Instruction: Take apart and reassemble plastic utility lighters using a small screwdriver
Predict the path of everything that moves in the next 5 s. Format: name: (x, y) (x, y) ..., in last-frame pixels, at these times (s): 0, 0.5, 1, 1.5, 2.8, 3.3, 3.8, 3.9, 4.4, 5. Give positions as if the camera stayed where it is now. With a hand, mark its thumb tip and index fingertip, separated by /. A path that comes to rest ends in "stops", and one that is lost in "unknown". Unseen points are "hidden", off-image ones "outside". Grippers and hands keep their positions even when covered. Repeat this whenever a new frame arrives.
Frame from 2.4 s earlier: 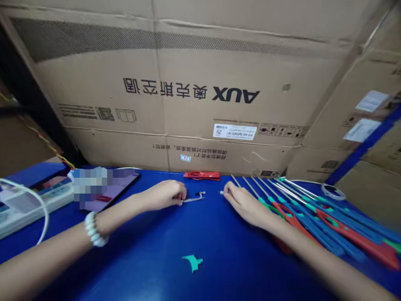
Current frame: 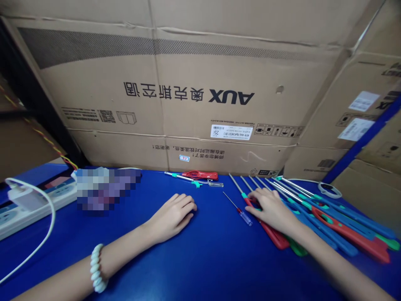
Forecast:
red utility lighter: (266, 224) (307, 192) (331, 204) (326, 207) stops
blue utility lighter: (307, 222) (307, 222) (307, 222) (288, 204) (213, 221) (207, 222) (188, 224) (186, 224) (189, 224) (191, 225)
small screwdriver with clear purple handle: (241, 213) (241, 213) (241, 213) (241, 213) (241, 213) (241, 213) (241, 213) (241, 213) (239, 198) (238, 198)
left hand: (192, 211)/(195, 214) (192, 212)/(195, 216) (191, 212)/(194, 216) (191, 211)/(193, 216) (202, 252)/(216, 229) (201, 242)/(212, 226) (197, 229)/(194, 228) (197, 227)/(194, 226) (198, 230)/(209, 223) (197, 231)/(211, 224)
right hand: (248, 201)/(249, 201) (292, 190)/(291, 191) (290, 189)/(294, 194) (277, 193)/(276, 196) unknown

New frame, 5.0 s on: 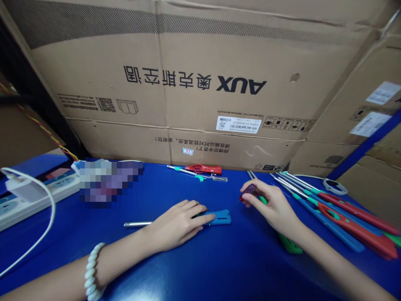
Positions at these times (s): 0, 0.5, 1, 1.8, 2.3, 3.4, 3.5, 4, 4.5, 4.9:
small screwdriver with clear purple handle: (247, 193) (247, 194) (243, 201) (241, 207) (241, 204) (243, 203) (244, 201) (248, 202) (244, 202) (245, 201)
right hand: (243, 193)/(243, 196) (242, 193)/(243, 198) (236, 202)/(241, 204) (237, 208)/(240, 208) (243, 199)/(241, 197) (247, 191)/(243, 197) (248, 187)/(239, 197) (255, 189)/(247, 194) (248, 191)/(242, 199) (249, 188)/(239, 198)

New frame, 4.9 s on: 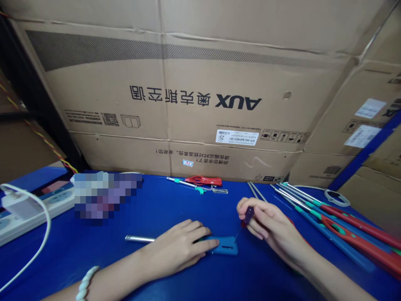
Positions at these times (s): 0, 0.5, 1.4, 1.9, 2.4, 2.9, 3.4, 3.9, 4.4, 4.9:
small screwdriver with clear purple handle: (247, 217) (251, 216) (249, 218) (250, 206) (244, 216) (245, 217) (239, 216) (240, 216) (245, 217) (244, 217)
right hand: (250, 204)/(241, 214) (257, 203)/(249, 210) (251, 212)/(250, 212) (254, 202)/(244, 209) (248, 225)/(247, 234) (240, 244)/(238, 245) (239, 238)/(238, 251) (238, 238)/(234, 246) (240, 237)/(231, 242) (235, 234)/(232, 238)

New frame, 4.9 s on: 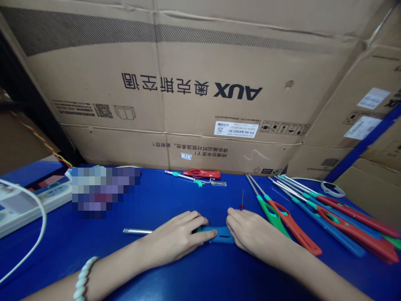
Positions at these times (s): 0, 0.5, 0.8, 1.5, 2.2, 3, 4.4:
blue utility lighter: (202, 234) (203, 235) (202, 236) (203, 235) (203, 235) (197, 230) (220, 212)
small screwdriver with clear purple handle: (242, 208) (241, 207) (242, 208) (243, 208) (242, 207) (242, 199) (242, 201)
left hand: (202, 238)/(217, 234) (202, 238)/(217, 234) (202, 239)/(216, 235) (204, 238)/(217, 234) (202, 238)/(217, 234) (201, 235)/(216, 228) (192, 210)/(182, 204)
right hand: (233, 225)/(229, 228) (233, 225)/(229, 228) (234, 225)/(229, 228) (234, 225)/(229, 229) (236, 228)/(230, 230) (235, 211)/(235, 214) (236, 220)/(227, 214)

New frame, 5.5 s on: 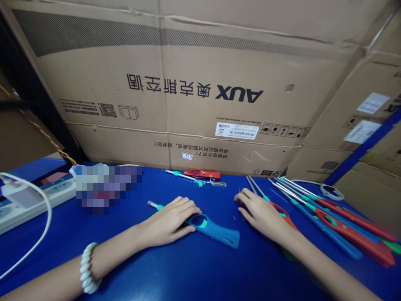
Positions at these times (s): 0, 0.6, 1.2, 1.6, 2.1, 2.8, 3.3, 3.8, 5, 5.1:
blue utility lighter: (204, 226) (204, 230) (204, 230) (205, 229) (204, 227) (204, 227) (204, 233) (202, 235) (202, 238) (202, 238)
left hand: (197, 227)/(203, 217) (197, 237)/(194, 236) (196, 231)/(193, 236) (198, 236)/(194, 236) (200, 232)/(196, 233) (200, 234)/(196, 236) (197, 244)/(196, 243) (195, 246)/(208, 229) (191, 251)/(206, 233) (191, 251)/(206, 233)
right hand: (242, 206)/(236, 204) (215, 238)/(210, 229) (215, 238)/(211, 227) (214, 237)/(210, 226) (215, 236)/(212, 224) (215, 236)/(212, 225) (216, 240)/(212, 231) (216, 242)/(213, 233) (224, 242)/(211, 233) (222, 240)/(211, 232)

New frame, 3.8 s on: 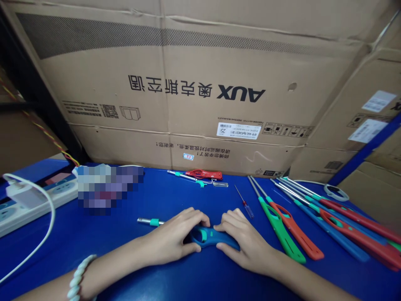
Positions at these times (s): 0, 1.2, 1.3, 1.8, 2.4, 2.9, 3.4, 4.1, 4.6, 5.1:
blue utility lighter: (204, 236) (204, 239) (204, 240) (205, 237) (205, 237) (205, 230) (206, 229) (205, 226) stops
blue lighter casing half: hidden (207, 234) (207, 235) (208, 221) (210, 222) (205, 210) (208, 211) stops
green plastic trigger: hidden hidden hidden (203, 237) (202, 235) (202, 228) (203, 228) (204, 225) stops
left hand: (197, 247)/(210, 231) (194, 252)/(208, 234) (194, 252)/(208, 234) (199, 257)/(208, 211) (198, 254)/(203, 223) (199, 242)/(198, 214) (200, 242)/(204, 214) (198, 218)/(198, 222) (196, 215)/(196, 222) (193, 214)/(195, 218)
right hand: (219, 244)/(215, 234) (227, 244)/(214, 234) (225, 241)/(213, 233) (226, 216)/(221, 212) (239, 212)/(238, 219) (236, 216)/(235, 221) (229, 211)/(228, 215) (218, 234)/(216, 223) (217, 233)/(215, 222) (218, 230)/(216, 221)

